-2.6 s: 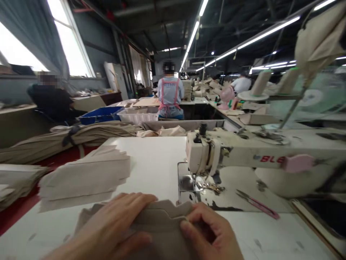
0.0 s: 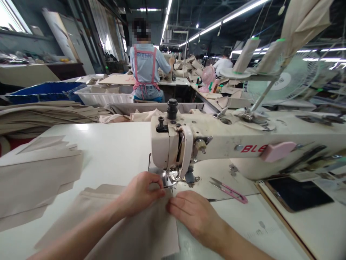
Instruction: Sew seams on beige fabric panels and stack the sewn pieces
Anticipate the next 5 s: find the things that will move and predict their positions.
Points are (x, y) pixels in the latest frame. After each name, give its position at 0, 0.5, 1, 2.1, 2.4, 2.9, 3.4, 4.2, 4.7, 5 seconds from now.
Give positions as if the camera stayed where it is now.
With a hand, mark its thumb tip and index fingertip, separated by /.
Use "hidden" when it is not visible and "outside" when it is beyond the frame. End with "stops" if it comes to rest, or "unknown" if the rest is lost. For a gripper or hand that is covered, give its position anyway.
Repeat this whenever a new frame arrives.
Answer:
layered beige fabric panels: (127, 227) (137, 206) (122, 204) (118, 208) (117, 208) (119, 207) (115, 206) (117, 179) (139, 221) (141, 225)
left hand: (164, 193)/(161, 196) (165, 173)/(163, 174) unknown
right hand: (176, 216)/(166, 214) (172, 189)/(167, 194) (172, 187)/(166, 193) (165, 224)/(161, 206) (165, 218)/(161, 207) (167, 218)/(160, 220) (170, 217)/(164, 220) (178, 202)/(166, 189) (167, 201)/(164, 198) (166, 196)/(163, 196)

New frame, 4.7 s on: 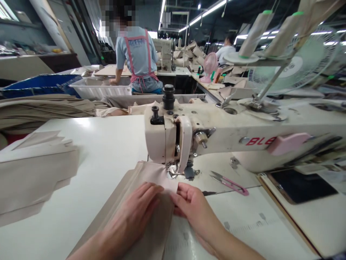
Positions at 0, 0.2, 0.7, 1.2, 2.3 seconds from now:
left hand: (157, 195)/(166, 188) (165, 181)/(171, 180) (161, 174)/(160, 178) (154, 165)/(156, 162) (165, 259)/(176, 250)
right hand: (166, 195)/(163, 191) (165, 189)/(163, 189) (167, 207)/(164, 190) (173, 220)/(172, 208) (165, 244)/(161, 258)

